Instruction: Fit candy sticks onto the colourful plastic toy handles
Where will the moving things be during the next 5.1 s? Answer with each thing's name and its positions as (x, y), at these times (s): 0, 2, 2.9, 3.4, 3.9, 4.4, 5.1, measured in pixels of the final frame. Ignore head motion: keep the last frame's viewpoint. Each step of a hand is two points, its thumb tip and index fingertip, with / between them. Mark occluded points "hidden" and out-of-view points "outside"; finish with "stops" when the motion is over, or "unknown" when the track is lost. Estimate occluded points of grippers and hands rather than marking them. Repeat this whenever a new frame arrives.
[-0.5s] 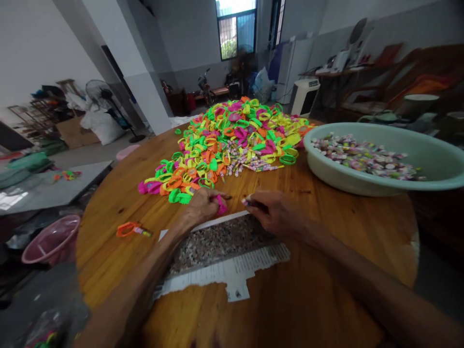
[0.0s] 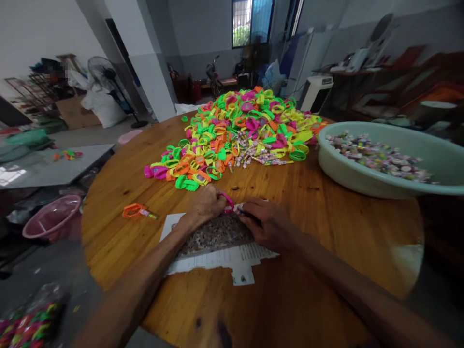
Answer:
pink plastic toy handle: (227, 203) (142, 201) stops
wrapped candy stick: (239, 208) (152, 213) (152, 209) stops
green plastic toy handle: hidden hidden (218, 182) (220, 204) (213, 210) (219, 202) (217, 208)
wrapped candy stick: hidden hidden (240, 201) (233, 217) (228, 210) (235, 209) (229, 212)
left hand: (220, 199)/(224, 206) (138, 195)/(135, 200) (220, 186)/(220, 177) (219, 211)/(225, 201) (213, 217)/(219, 208) (215, 201)/(217, 199) (218, 217)/(222, 217)
right hand: (242, 217)/(241, 219) (234, 173)/(238, 175) (247, 212)/(245, 211) (245, 218)/(245, 220) (233, 220)/(231, 219) (242, 218)/(239, 219) (237, 221)/(237, 226)

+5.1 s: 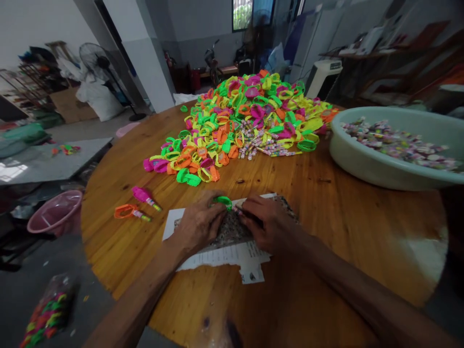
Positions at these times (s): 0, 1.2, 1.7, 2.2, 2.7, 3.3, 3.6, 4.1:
green plastic toy handle: (223, 203) (228, 202) (222, 202) (156, 185) (158, 182) (162, 178) stops
wrapped candy stick: (236, 207) (237, 211) (231, 211) (170, 193) (170, 191) stops
green plastic toy handle: hidden (182, 176) (182, 176) (182, 176) (195, 188) (215, 206) stops
wrapped candy stick: hidden hidden hidden hidden (248, 180) (220, 226) (215, 229) (229, 213)
left hand: (223, 213)/(228, 212) (231, 204)/(230, 204) (223, 202)/(223, 201) (161, 181)/(156, 175) (191, 183)/(192, 184) (214, 212)/(217, 210) (214, 213)/(217, 209) (214, 218)/(221, 215)
right hand: (244, 216)/(244, 222) (238, 218)/(239, 228) (236, 219)/(235, 226) (246, 159)/(250, 157) (252, 185)/(254, 192) (238, 231)/(232, 225) (226, 235)/(225, 231) (234, 219)/(235, 223)

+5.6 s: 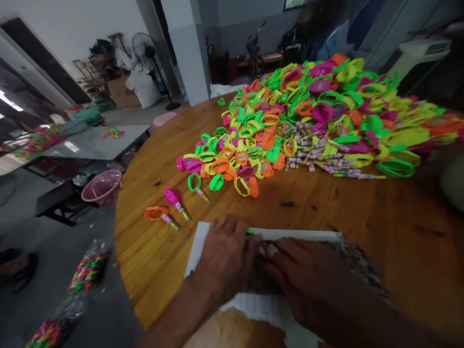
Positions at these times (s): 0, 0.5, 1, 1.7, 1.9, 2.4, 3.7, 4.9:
green plastic toy handle: (250, 233) (166, 215) stops
wrapped candy stick: (265, 249) hidden hidden hidden (186, 223) stops
orange plastic toy handle: hidden (256, 186) (255, 185) (271, 184) (293, 200) (288, 223) (275, 235) (262, 228)
wrapped candy stick: hidden hidden (301, 163) (306, 196) (313, 220) (301, 245) (287, 245) (281, 246)
yellow plastic toy handle: (242, 186) (242, 186) (242, 186) (238, 207) stops
left hand: (255, 234)/(246, 238) (222, 192)/(222, 184) (240, 188)/(249, 180) (272, 190)/(262, 189) (304, 205)/(278, 206) (306, 228)/(284, 213) (283, 235)/(270, 243) (269, 229)/(254, 234)
right hand: (273, 264)/(274, 274) (306, 172)/(306, 171) (306, 178)/(303, 174) (314, 202)/(313, 209) (330, 231)/(331, 241) (319, 263)/(315, 266) (307, 277)/(296, 272) (299, 238)/(305, 249)

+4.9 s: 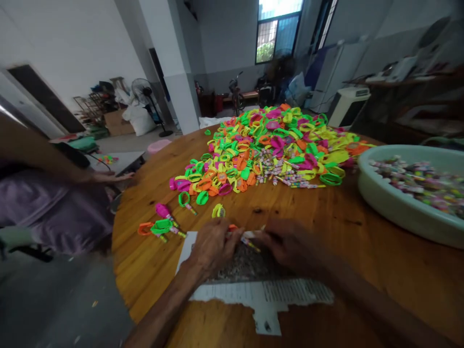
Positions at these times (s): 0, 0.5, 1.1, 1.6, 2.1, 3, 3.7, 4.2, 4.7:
orange plastic toy handle: (233, 228) (158, 219) (151, 224) stops
wrapped candy stick: (250, 244) (174, 227) stops
yellow plastic toy handle: (218, 212) (218, 212) (217, 213) (215, 217) (228, 221) (244, 239) (247, 234) (244, 233) (210, 232)
wrapped candy stick: hidden hidden (265, 201) (266, 205) (267, 207) (258, 243) (261, 249) (258, 248) (222, 245)
left hand: (238, 229)/(229, 236) (165, 217)/(163, 213) (221, 211)/(211, 208) (209, 204)/(211, 206) (219, 220)/(226, 223) (247, 236)/(243, 243) (256, 235)/(243, 239) (252, 234)/(243, 237) (216, 230)/(210, 237)
right hand: (259, 234)/(267, 243) (269, 186)/(270, 184) (270, 211)/(267, 213) (268, 209)/(270, 213) (268, 209)/(270, 215) (265, 253)/(260, 251) (269, 263)/(260, 261) (268, 261)/(260, 262) (230, 250)/(232, 256)

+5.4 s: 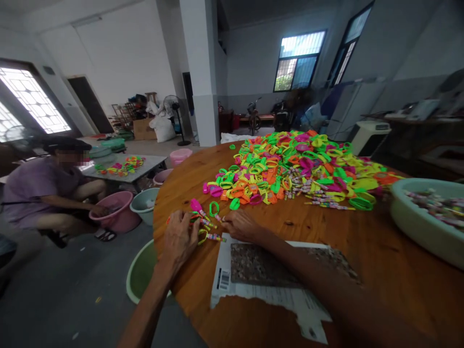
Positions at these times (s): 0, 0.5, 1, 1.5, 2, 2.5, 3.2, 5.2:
green plastic toy handle: (235, 204) (235, 204) (236, 202) (271, 231) (262, 237) (266, 238) (266, 238) hidden
wrapped candy stick: hidden hidden (316, 200) (291, 251) (276, 252) (276, 250) (278, 250) hidden
left hand: (199, 220)/(197, 218) (232, 203)/(228, 205) (239, 202)/(236, 201) (277, 230)/(272, 222) (267, 239)/(264, 227) (269, 238)/(267, 236) (269, 239)/(265, 244) (274, 199)/(269, 200)
right hand: (226, 222)/(231, 226) (295, 209)/(297, 210) (317, 206)/(319, 205) (300, 254)/(296, 257) (286, 259)/(283, 262) stops

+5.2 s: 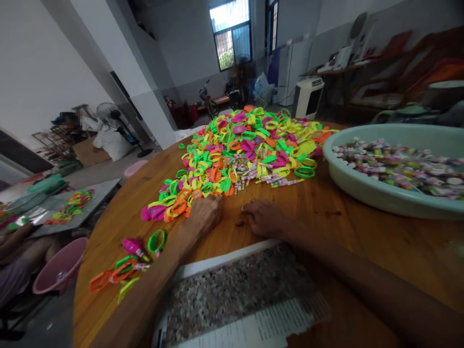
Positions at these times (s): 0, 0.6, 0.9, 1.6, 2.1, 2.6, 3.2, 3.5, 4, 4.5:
orange plastic toy handle: hidden (214, 260) (217, 264) (218, 265) (219, 266) (153, 289) (137, 278) (133, 267) (131, 267) hidden
wrapped candy stick: hidden (244, 265) (240, 265) (236, 262) (238, 264) (178, 290) (162, 275) (157, 263) (152, 269) (152, 269)
wrapped candy stick: hidden hidden hidden hidden hidden hidden (260, 184) (260, 191) (258, 198) (256, 195)
pink plastic toy handle: hidden hidden hidden (158, 214) (158, 214) (158, 214) (158, 214) (158, 214) (155, 217) (179, 207)
left hand: (218, 205)/(217, 205) (216, 274)/(214, 251) (217, 278)/(220, 256) (217, 279)/(220, 257) (217, 279)/(221, 261) (141, 310)/(149, 283) (147, 272)/(137, 254) (142, 260)/(135, 247) (150, 218)/(146, 214) (186, 210)/(177, 204)

